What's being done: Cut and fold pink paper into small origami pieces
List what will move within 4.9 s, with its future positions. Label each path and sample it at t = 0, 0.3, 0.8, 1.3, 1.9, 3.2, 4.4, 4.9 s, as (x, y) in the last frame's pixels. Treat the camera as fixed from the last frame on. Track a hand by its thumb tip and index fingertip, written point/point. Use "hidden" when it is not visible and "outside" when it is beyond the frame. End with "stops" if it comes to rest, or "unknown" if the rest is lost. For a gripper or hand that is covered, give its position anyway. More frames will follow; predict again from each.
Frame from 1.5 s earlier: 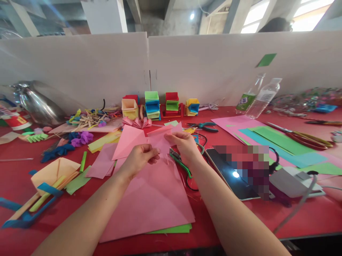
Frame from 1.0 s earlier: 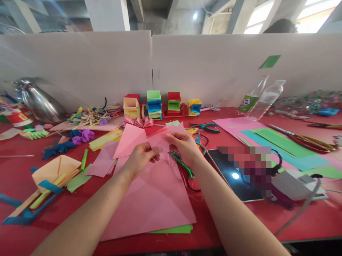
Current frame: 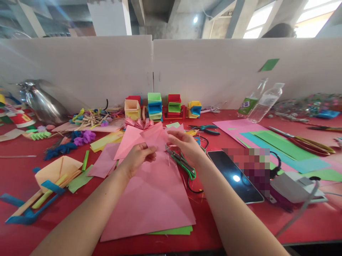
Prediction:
small pink origami paper: (155, 137) (157, 141) (150, 135) (149, 135) (154, 138) (155, 144) (154, 141) (155, 141)
left hand: (157, 147)/(154, 150) (154, 142)/(153, 144) (149, 138)/(148, 140) (147, 137)/(148, 140) (151, 140)/(152, 146) (156, 141)/(154, 145) (151, 140)/(151, 144) (151, 140)/(153, 143)
right hand: (168, 137)/(168, 133) (162, 144)/(163, 136) (163, 142)/(160, 132) (164, 141)/(157, 132) (168, 136)/(167, 135) (165, 142)/(166, 135) (167, 142)/(166, 134) (167, 143)/(166, 137)

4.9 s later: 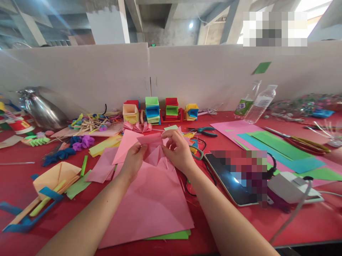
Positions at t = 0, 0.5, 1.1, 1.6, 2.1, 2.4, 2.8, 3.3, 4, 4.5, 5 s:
small pink origami paper: (152, 144) (152, 146) (152, 148) (155, 144) (156, 148) (156, 149) (156, 147) (156, 145) (148, 140) (150, 138) (154, 141)
left hand: (149, 144)/(150, 147) (146, 147)/(149, 140) (142, 139)/(151, 139) (145, 141)/(152, 138) (143, 139)/(151, 141) (144, 138)/(155, 139) (142, 137)/(154, 137) (144, 140)/(151, 141) (142, 139)/(143, 142) (143, 139)/(147, 140) (143, 141)/(143, 138)
right hand: (164, 147)/(163, 141) (163, 148)/(155, 145) (164, 149)/(155, 155) (168, 149)/(152, 143) (152, 158)/(148, 145) (152, 158)/(147, 146) (157, 150)/(150, 142) (152, 161)/(149, 147) (153, 150)/(156, 147) (158, 146)/(161, 147) (160, 147)/(165, 148)

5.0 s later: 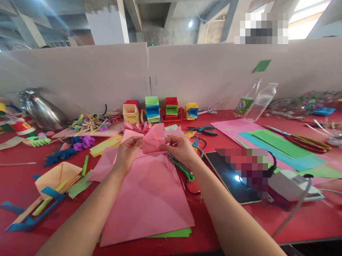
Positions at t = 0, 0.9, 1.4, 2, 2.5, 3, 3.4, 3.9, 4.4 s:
left hand: (143, 140)/(144, 137) (144, 141)/(146, 146) (147, 143)/(149, 144) (147, 142)/(150, 145) (149, 143)/(151, 147) (149, 143)/(148, 139) (154, 148)/(151, 133) (144, 140)/(141, 128) (139, 137)/(139, 129)
right hand: (161, 146)/(165, 147) (161, 145)/(164, 147) (164, 144)/(162, 145) (162, 144)/(160, 144) (161, 147)/(154, 137) (158, 148)/(153, 141) (160, 144)/(157, 141) (161, 141)/(156, 137) (162, 141)/(157, 137)

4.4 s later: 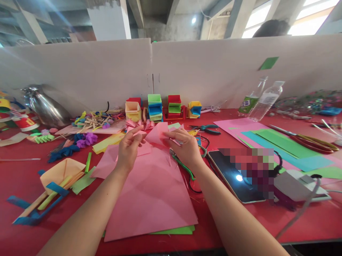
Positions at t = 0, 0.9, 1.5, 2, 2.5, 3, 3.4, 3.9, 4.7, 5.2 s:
small pink origami paper: (158, 136) (158, 136) (156, 138) (156, 139) (157, 143) stops
left hand: (143, 135)/(143, 126) (148, 139)/(146, 138) (149, 139)/(150, 136) (148, 139)/(148, 139) (153, 142)/(154, 139) (159, 148)/(160, 143) (153, 143)/(156, 143) stops
right hand: (166, 139)/(161, 135) (166, 138)/(163, 133) (165, 139)/(161, 134) (166, 140)/(162, 139) (162, 141)/(161, 139) (161, 146)/(159, 148) (158, 146)/(158, 141) (161, 143)/(158, 144) stops

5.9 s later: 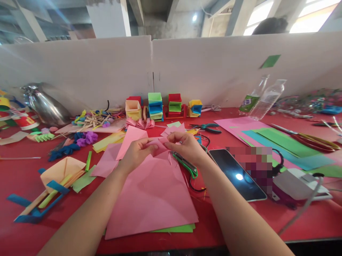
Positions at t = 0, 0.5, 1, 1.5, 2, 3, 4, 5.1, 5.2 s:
left hand: (159, 146)/(162, 142) (162, 151)/(164, 148) (158, 145)/(161, 147) (154, 142)/(158, 146) (161, 151)/(161, 151) (155, 142)/(149, 149) (158, 146)/(158, 143) stops
right hand: (165, 144)/(168, 146) (164, 148)/(164, 148) (165, 147)/(168, 149) (165, 145)/(165, 146) (164, 147)/(165, 148) (161, 146)/(162, 138) (160, 144)/(164, 146) (160, 143)/(160, 142) (160, 144)/(160, 142)

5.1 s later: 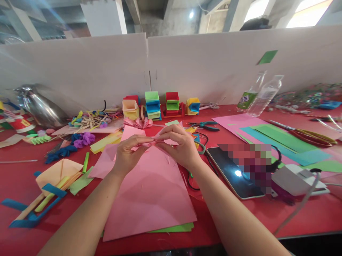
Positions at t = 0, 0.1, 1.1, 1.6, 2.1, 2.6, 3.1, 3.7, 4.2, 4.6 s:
left hand: (150, 144)/(153, 141) (151, 143)/(153, 141) (151, 139)/(149, 144) (157, 145)/(158, 144) (159, 148)/(156, 152) (150, 142)/(148, 148) (146, 140)/(144, 145) (151, 141)/(147, 150) (156, 148)/(152, 152) (149, 141)/(150, 146)
right hand: (157, 142)/(156, 141) (156, 143)/(157, 142) (162, 138)/(166, 141) (158, 144)/(161, 146) (159, 147)/(167, 150) (163, 143)/(168, 147) (164, 141)/(170, 146) (162, 141)/(169, 146) (160, 147)/(164, 149) (164, 139)/(163, 135)

